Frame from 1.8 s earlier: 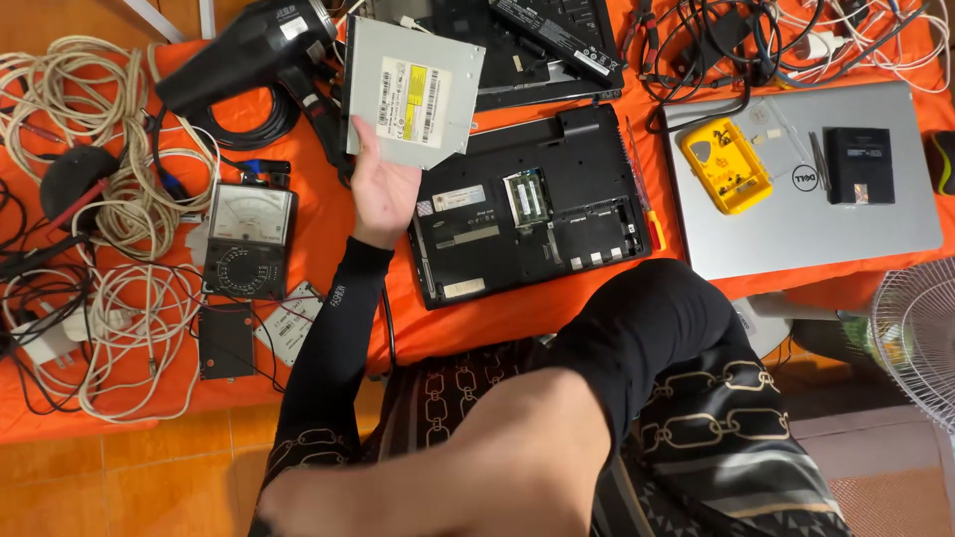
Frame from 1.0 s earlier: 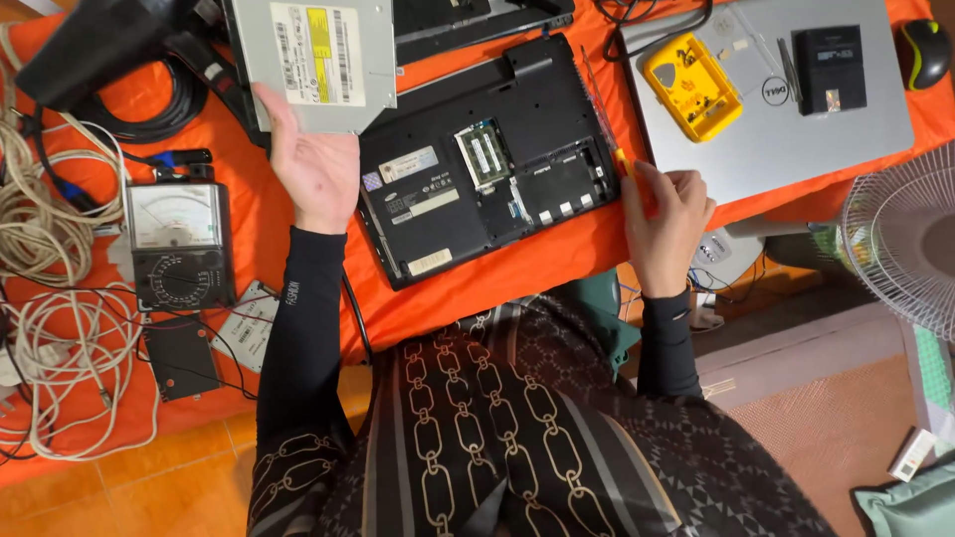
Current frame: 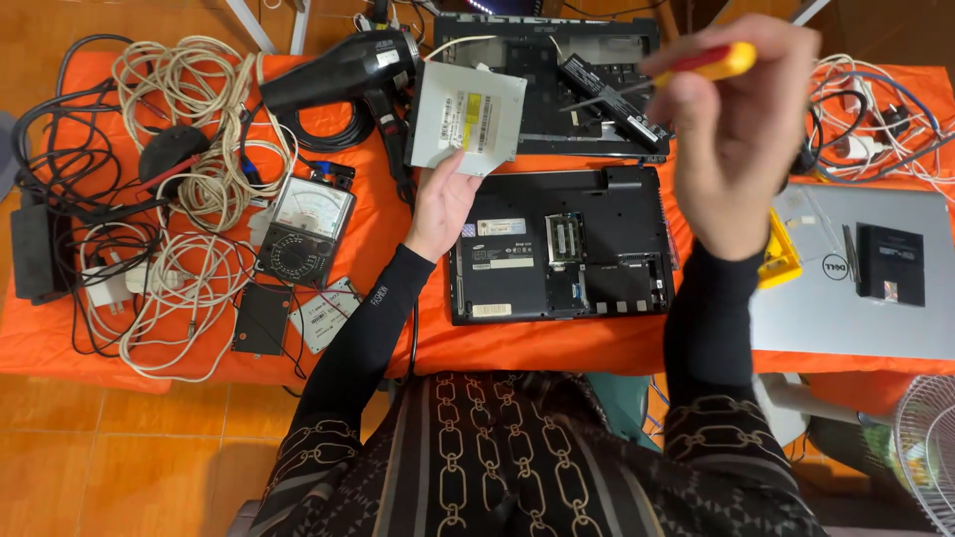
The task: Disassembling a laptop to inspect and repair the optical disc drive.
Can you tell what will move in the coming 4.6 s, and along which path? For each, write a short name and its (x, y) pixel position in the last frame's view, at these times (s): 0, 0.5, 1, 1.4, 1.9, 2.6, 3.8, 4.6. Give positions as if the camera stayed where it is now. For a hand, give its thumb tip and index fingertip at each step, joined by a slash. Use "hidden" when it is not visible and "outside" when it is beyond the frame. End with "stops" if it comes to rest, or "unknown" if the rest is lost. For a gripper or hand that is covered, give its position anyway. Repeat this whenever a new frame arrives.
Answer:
yellow and red screwdriver: (662, 78) (631, 87) (621, 104) (628, 101) (629, 101) (638, 90) (661, 85) (622, 90)
left hand: (455, 152)/(470, 126) (461, 156)/(469, 127) (477, 166)/(479, 141) (487, 169)/(490, 145) (490, 173)/(491, 150) (486, 167)/(489, 138) (490, 170)/(493, 142) (486, 169)/(494, 156)
right hand: (698, 78)/(725, 64) (657, 74)/(671, 61) (644, 80)/(655, 72) (649, 77)/(662, 71) (648, 78)/(663, 70) (662, 69)/(672, 59) (692, 59)/(700, 48) (650, 60)/(655, 45)

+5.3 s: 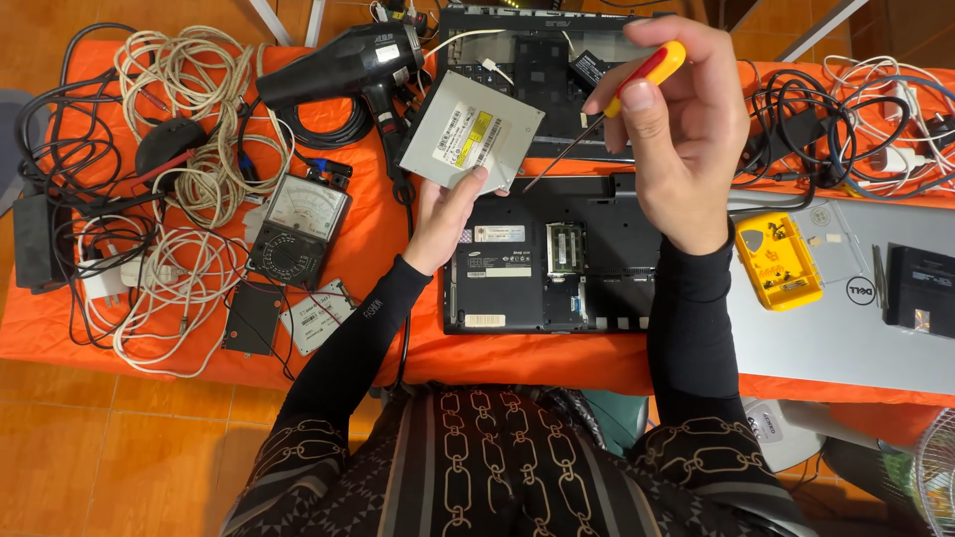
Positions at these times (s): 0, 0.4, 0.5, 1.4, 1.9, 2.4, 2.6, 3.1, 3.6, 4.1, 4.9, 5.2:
yellow and red screwdriver: (609, 110) (610, 112) (611, 112) (600, 110) (598, 107) (594, 110) (594, 104) (594, 107) (587, 111) (583, 110) (537, 127) (523, 139)
right hand: (632, 80)/(642, 49) (630, 83)/(641, 49) (629, 83)/(641, 50) (624, 81)/(632, 51) (621, 78)/(628, 46) (615, 79)/(622, 49) (612, 76)/(618, 55) (611, 76)/(617, 58) (605, 79)/(611, 71) (599, 78)/(604, 72) (513, 141)/(518, 112) (522, 132)/(514, 123)

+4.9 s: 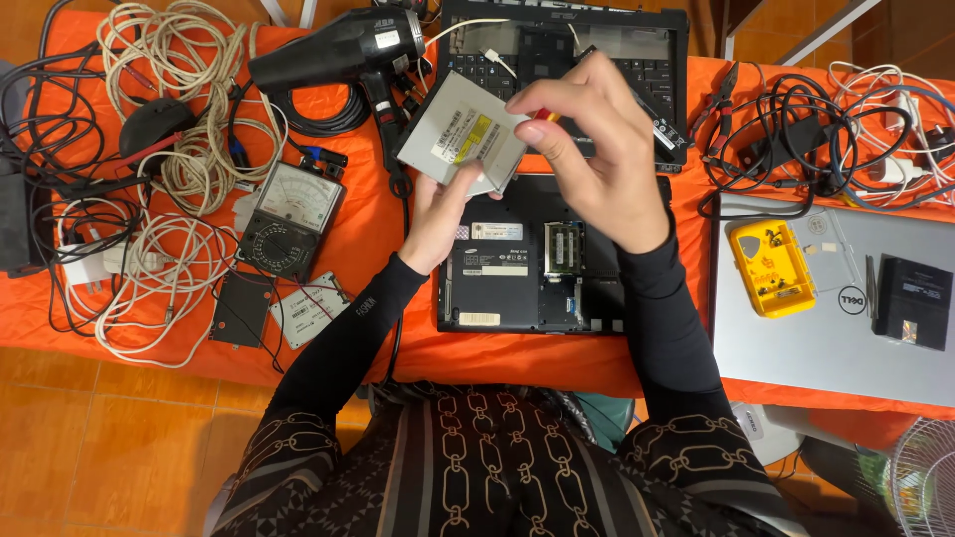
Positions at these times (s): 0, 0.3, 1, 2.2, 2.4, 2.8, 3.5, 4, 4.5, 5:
yellow and red screwdriver: (540, 119) (525, 131) (537, 132) (557, 115) stops
left hand: (477, 163)/(490, 158) (475, 162)/(486, 157) (472, 165)/(484, 156) (494, 176)/(497, 158) stops
right hand: (515, 132)/(522, 102) (524, 124)/(517, 114) (524, 139)/(525, 106) (541, 119)/(558, 68) (535, 117)/(550, 69) (535, 129)/(548, 67) (536, 133)/(536, 79) stops

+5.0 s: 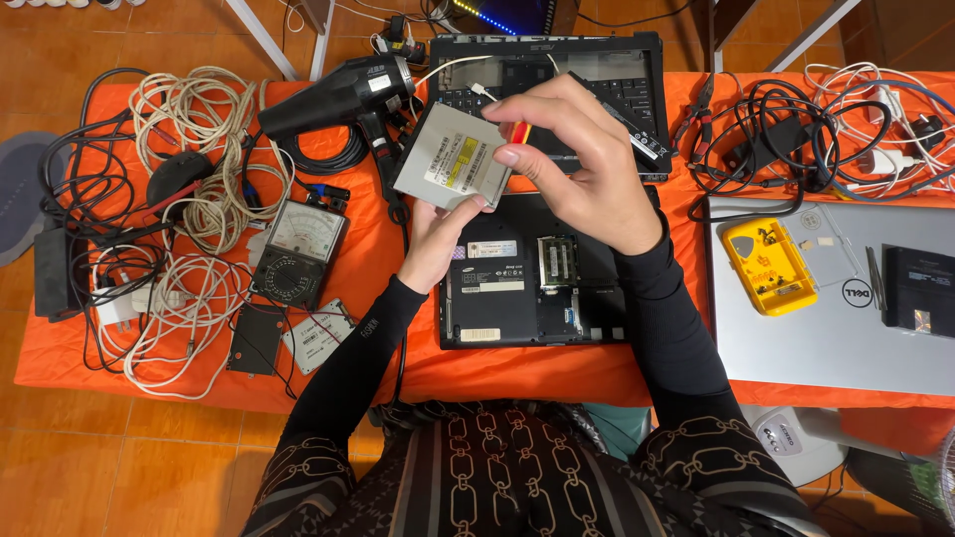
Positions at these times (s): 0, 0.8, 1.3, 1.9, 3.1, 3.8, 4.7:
right hand: (498, 154)/(495, 112) (503, 150)/(501, 81) (503, 149)/(496, 87) (498, 152)/(500, 99) (506, 144)/(504, 95) (510, 144)/(511, 91) (505, 148)/(511, 88)

